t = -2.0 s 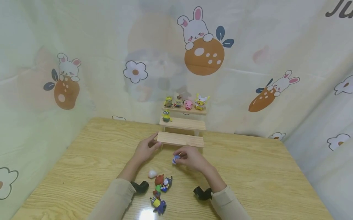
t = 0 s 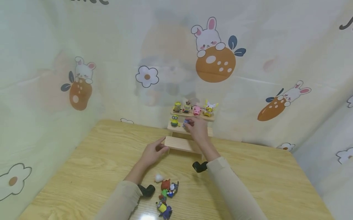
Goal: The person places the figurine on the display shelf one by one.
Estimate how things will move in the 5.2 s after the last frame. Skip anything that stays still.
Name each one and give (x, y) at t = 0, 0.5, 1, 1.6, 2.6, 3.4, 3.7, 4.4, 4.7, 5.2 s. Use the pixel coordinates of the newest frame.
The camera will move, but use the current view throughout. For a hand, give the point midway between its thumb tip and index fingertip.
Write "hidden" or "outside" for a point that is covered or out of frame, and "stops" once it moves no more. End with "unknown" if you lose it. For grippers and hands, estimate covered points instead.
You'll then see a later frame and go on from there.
white chicken figurine: (158, 178) (158, 178) (158, 178) (158, 178) (158, 178) (160, 178) (161, 178) (174, 168) (175, 165) (177, 165)
right hand: (190, 121) (188, 122) (189, 122) (195, 131) (165, 176) (165, 174) (166, 174) (179, 166) (179, 163) (179, 166)

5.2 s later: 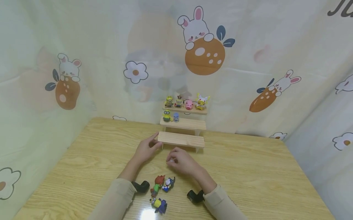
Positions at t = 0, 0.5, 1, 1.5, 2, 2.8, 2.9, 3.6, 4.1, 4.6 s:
white chicken figurine: (172, 161) (172, 160) (175, 157) (177, 157) (177, 157) (177, 157) (177, 157) (180, 152) (186, 135) (187, 119)
right hand: (173, 161) (175, 158) (179, 154) (181, 155) (181, 154) (182, 156) (182, 156) (185, 152) (191, 134) (191, 119)

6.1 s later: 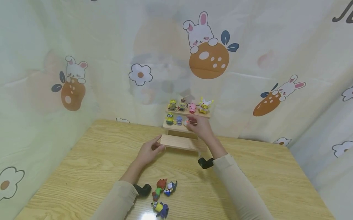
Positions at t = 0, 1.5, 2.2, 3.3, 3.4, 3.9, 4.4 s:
dark blue and white Kuromi figurine: (170, 187) (170, 187) (170, 187) (170, 187) (170, 187) (172, 185) (177, 174)
right hand: (193, 120) (194, 120) (198, 123) (173, 180) (172, 183) (172, 181) (177, 168)

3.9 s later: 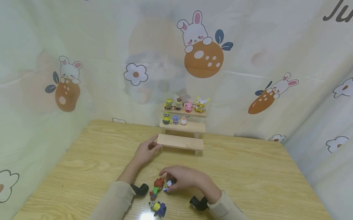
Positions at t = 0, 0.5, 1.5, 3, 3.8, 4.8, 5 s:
dark blue and white Kuromi figurine: (169, 184) (174, 173) (173, 166) stops
right hand: (169, 180) (174, 167) (180, 159) (177, 161) (179, 163) stops

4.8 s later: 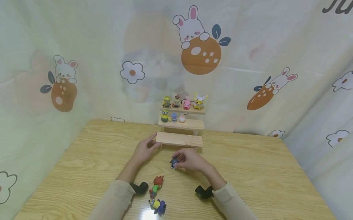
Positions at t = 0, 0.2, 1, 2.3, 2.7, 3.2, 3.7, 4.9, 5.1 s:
dark blue and white Kuromi figurine: (174, 163) (174, 163) (182, 150) (195, 122) (193, 119) stops
right hand: (179, 160) (179, 160) (186, 148) (201, 119) (199, 117) (199, 118) (198, 116) (201, 119) (197, 125)

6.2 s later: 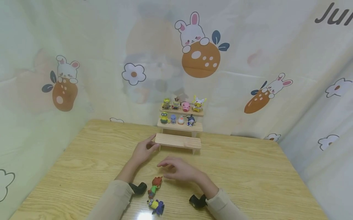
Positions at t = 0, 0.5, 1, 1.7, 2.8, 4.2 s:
fox figurine in green shirt: (155, 186) (154, 187) (154, 187) (164, 175) (174, 163) (175, 152)
right hand: (167, 168) (160, 182) (158, 187) (167, 173) (178, 157) (182, 147)

